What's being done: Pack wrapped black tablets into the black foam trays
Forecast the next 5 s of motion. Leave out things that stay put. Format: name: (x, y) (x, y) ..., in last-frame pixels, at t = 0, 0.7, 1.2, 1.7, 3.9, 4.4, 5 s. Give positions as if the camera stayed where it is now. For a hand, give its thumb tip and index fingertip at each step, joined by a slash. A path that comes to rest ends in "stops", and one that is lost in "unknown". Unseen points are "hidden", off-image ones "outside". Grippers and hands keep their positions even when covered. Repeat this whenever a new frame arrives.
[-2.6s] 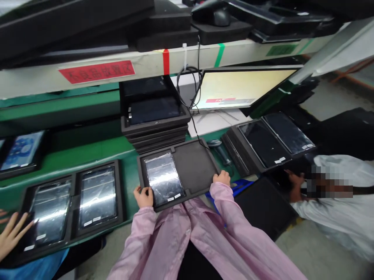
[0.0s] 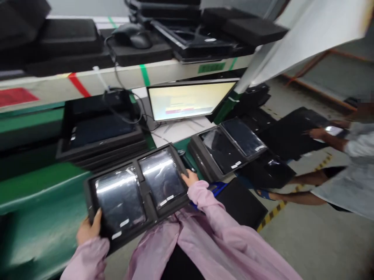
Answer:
black foam tray with two wrapped tablets: (142, 193) (136, 191) (136, 189) (136, 188) (132, 194) (135, 197) (131, 191)
left hand: (102, 209)/(102, 216) (94, 212)/(88, 223) stops

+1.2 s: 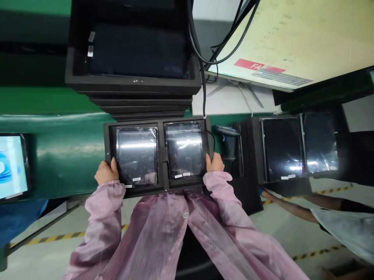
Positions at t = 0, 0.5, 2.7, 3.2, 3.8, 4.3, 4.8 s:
black foam tray with two wrapped tablets: (161, 156) (162, 154) (160, 164) (161, 167) (158, 160) (160, 156) (161, 153)

